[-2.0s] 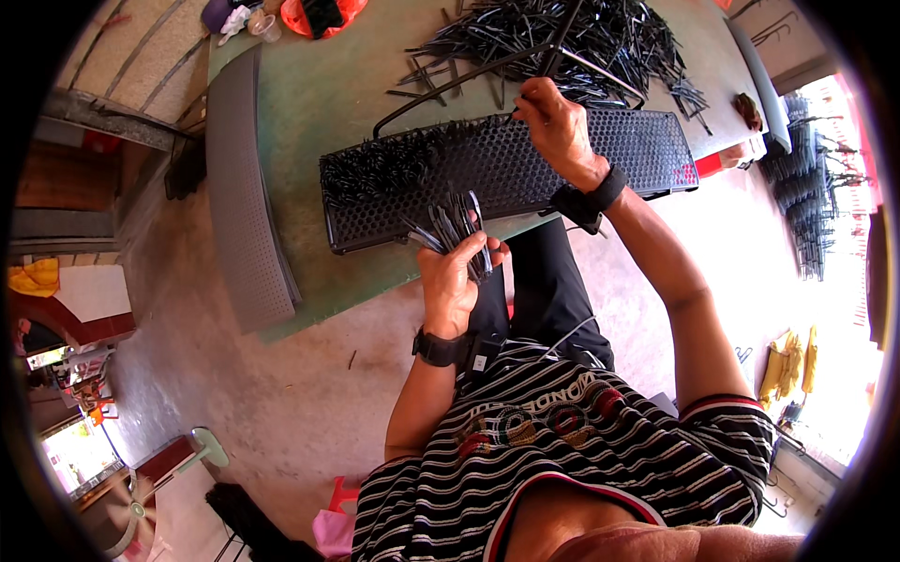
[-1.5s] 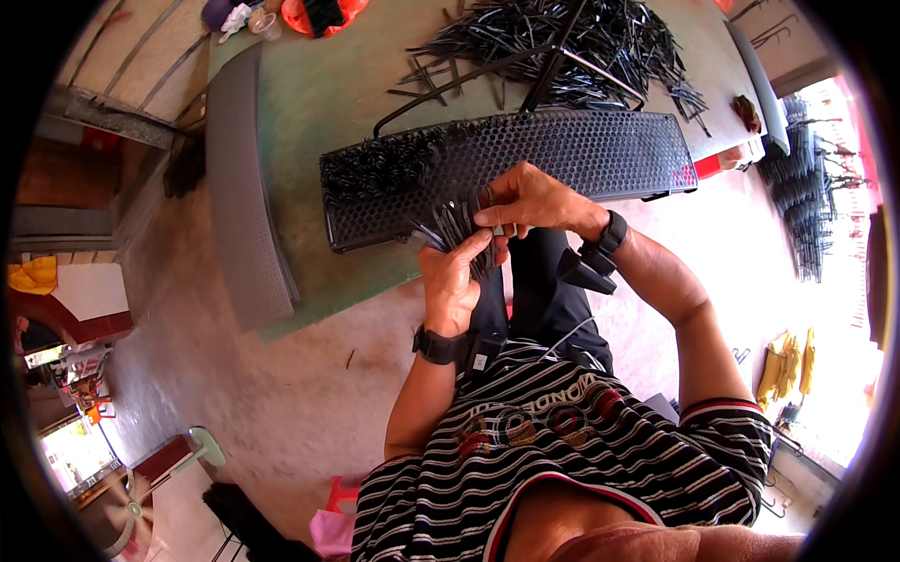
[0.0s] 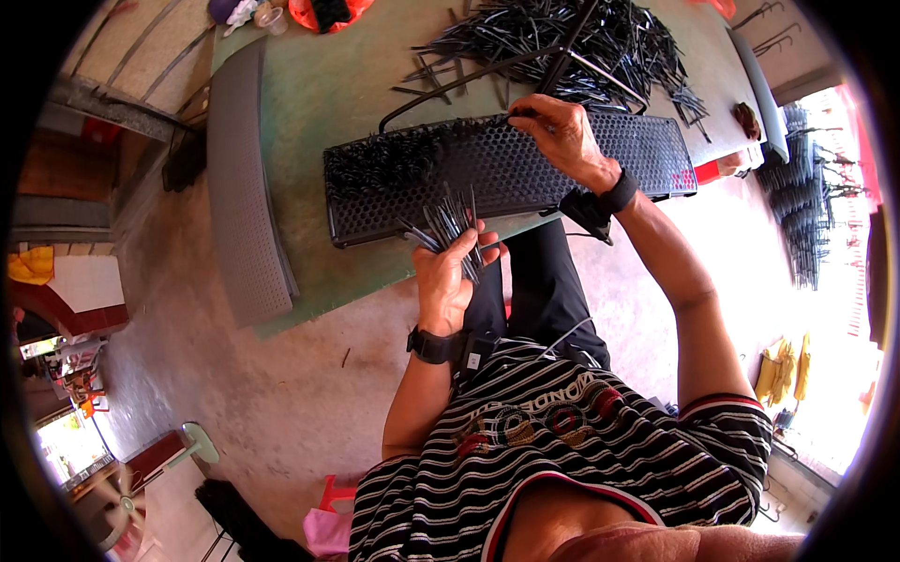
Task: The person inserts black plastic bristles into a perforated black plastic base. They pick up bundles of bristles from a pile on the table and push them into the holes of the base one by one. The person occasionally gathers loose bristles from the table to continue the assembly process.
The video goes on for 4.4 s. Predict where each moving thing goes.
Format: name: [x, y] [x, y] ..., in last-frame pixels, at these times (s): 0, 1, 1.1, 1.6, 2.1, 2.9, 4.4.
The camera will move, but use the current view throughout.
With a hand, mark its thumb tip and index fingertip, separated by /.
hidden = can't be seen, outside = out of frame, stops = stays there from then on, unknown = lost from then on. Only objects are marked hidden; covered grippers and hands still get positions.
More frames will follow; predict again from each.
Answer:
bundle of black plastic bristles: [450, 232] [444, 234] [444, 234] [445, 233] [438, 233] [440, 235] [432, 238]
left hand: [474, 230]/[472, 219] [467, 226]/[459, 210] [468, 226]/[460, 209] [472, 228]/[467, 217] [465, 228]/[456, 216] [467, 230]/[461, 216] [457, 230]/[450, 220]
right hand: [517, 121]/[517, 110] [498, 248]/[483, 235] [498, 250]/[484, 236] [508, 116]/[514, 99] [484, 121]/[491, 110] [494, 118]/[500, 106] [476, 145]/[464, 132]

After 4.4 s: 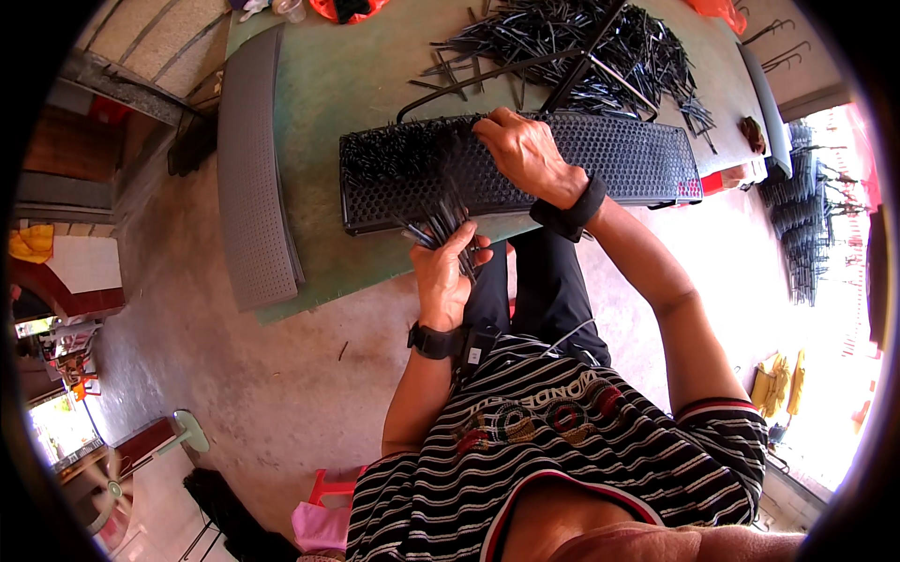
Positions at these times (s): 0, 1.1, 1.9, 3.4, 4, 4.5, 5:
bundle of black plastic bristles: [444, 230] [430, 233] [437, 240] [428, 242] stops
left hand: [470, 223]/[463, 213] [454, 229]/[453, 226] [457, 226]/[455, 216] [447, 235]/[443, 225] [454, 231]/[449, 216] [447, 231]/[444, 222] [444, 228]/[437, 213]
right hand: [493, 141]/[482, 128] [475, 136]/[471, 126] [478, 129]/[482, 114] [468, 137]/[471, 129] [479, 154]/[480, 144] [464, 142]/[465, 132] [480, 255]/[455, 244]

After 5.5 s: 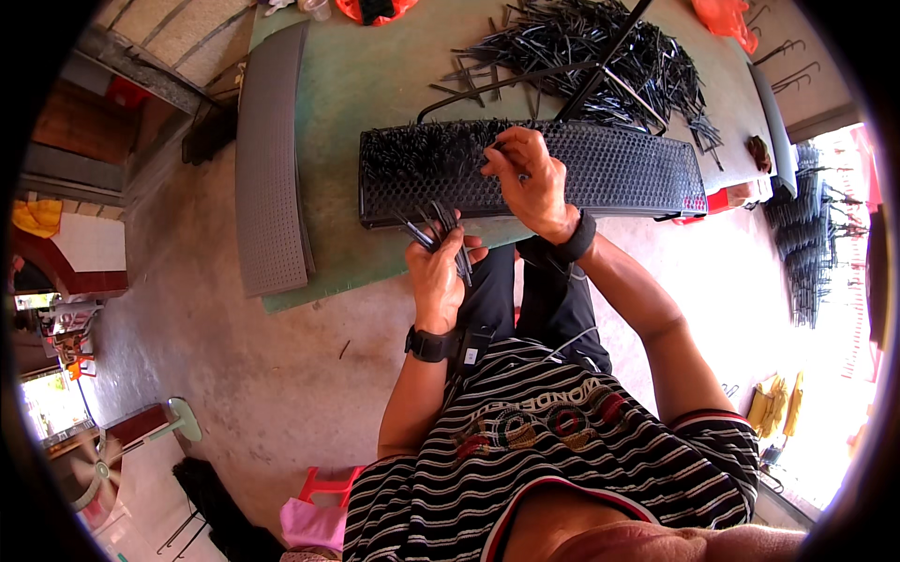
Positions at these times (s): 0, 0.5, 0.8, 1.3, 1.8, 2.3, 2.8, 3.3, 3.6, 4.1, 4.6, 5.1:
bundle of black plastic bristles: [442, 235] [439, 235] [448, 234] [445, 236] [450, 235] [447, 237] [446, 237] [456, 225] [457, 221] [458, 230] [453, 218] [453, 220]
left hand: [459, 227]/[458, 215] [457, 229]/[454, 223] [469, 227]/[462, 212] [465, 227]/[462, 216] [472, 224]/[472, 212] [465, 225]/[468, 216] [465, 225]/[466, 217] [480, 227]/[473, 207] [472, 228]/[474, 227] [468, 223]/[470, 213] [463, 224]/[464, 212] [462, 224]/[464, 220]
right hand: [493, 155]/[500, 140] [469, 167]/[472, 160] [488, 176]/[488, 172] [499, 134]/[504, 122] [494, 185]/[494, 182] [505, 135]/[510, 129] [492, 146]/[493, 140] [512, 145]/[513, 134] [502, 140]/[508, 124] [478, 193]/[483, 179] [501, 143]/[507, 129] [483, 157]/[486, 150]

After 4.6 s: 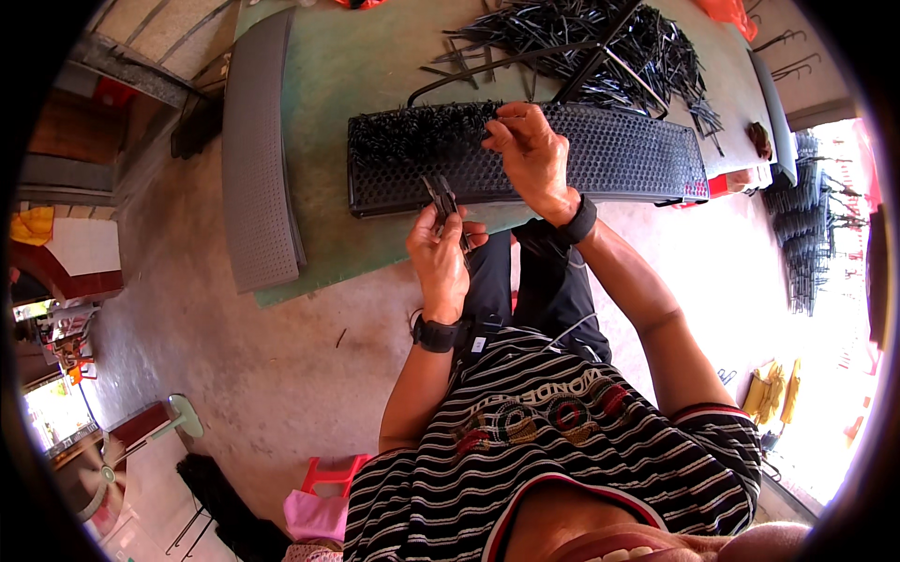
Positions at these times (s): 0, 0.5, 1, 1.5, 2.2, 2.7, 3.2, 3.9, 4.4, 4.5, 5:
bundle of black plastic bristles: [446, 205] [446, 207] [475, 210] [461, 204] [475, 198] [502, 218] [488, 212] hidden hidden hidden hidden
left hand: [456, 211]/[457, 199] [455, 212]/[457, 207] [486, 215]/[490, 199] [471, 212]/[473, 198] [481, 210]/[485, 199] [515, 216]/[513, 200] [492, 213]/[489, 196] [368, 249]/[364, 231] [342, 258]/[338, 241] [342, 255]/[338, 237] [320, 224]/[318, 200]
right hand: [495, 126]/[501, 112] [476, 142]/[479, 134] [519, 160]/[516, 155] [532, 117]/[531, 109] [519, 114]/[519, 104] [569, 108]/[570, 98] [541, 111]/[542, 106] [391, 159]/[393, 141] [366, 175]/[350, 165] [366, 181]/[354, 172] [585, 170]/[587, 138]

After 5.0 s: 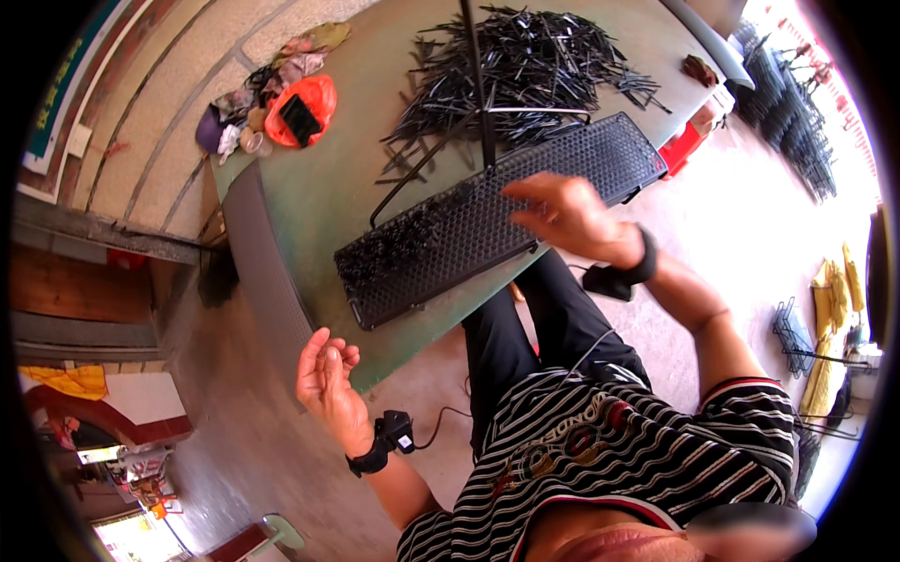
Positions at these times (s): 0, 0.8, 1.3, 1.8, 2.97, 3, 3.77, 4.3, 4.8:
left hand: [332, 349]/[325, 331] [425, 247]/[422, 232] [401, 242]/[399, 228] [381, 252]/[378, 237] [310, 167]/[318, 140] [300, 163]/[310, 135] [367, 73]/[371, 63] [448, 55]/[446, 71] [459, 40]/[463, 53]
right hand: [519, 223]/[508, 195] [535, 142]/[501, 113] [542, 144]/[498, 114] [560, 141]/[510, 116] [543, 122]/[520, 106] [541, 121]/[519, 105] [511, 104]/[496, 80] [459, 59]/[467, 61] [440, 78]/[440, 78]

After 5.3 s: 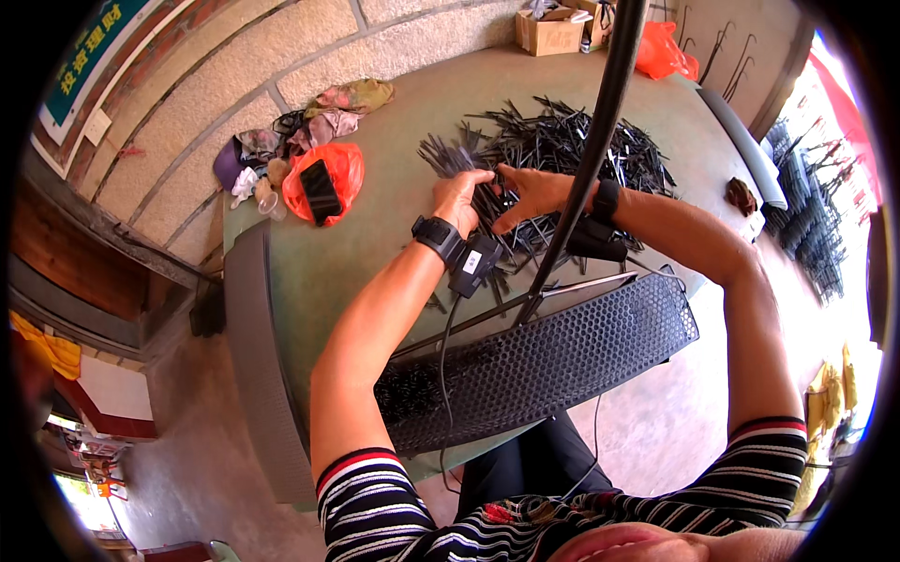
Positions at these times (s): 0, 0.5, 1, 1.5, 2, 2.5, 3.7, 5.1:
thick bundle of black plastic bristles: [468, 178] [462, 175] [399, 174] [293, 388] [321, 445] [339, 451] [343, 465] [357, 475]
left hand: [489, 170]/[490, 171] [487, 160]/[478, 159] [419, 156]/[408, 154] [311, 373]/[295, 351] [336, 441]/[326, 437] [363, 442]/[339, 431] [368, 447]/[335, 436] [374, 482]/[367, 450]
right hand: [500, 237]/[499, 194] [502, 238]/[508, 239] [559, 198]/[553, 167] [618, 499]/[607, 480] [335, 498]/[318, 434] [319, 466]/[313, 448] [319, 477]/[324, 463] [320, 407]/[329, 409]

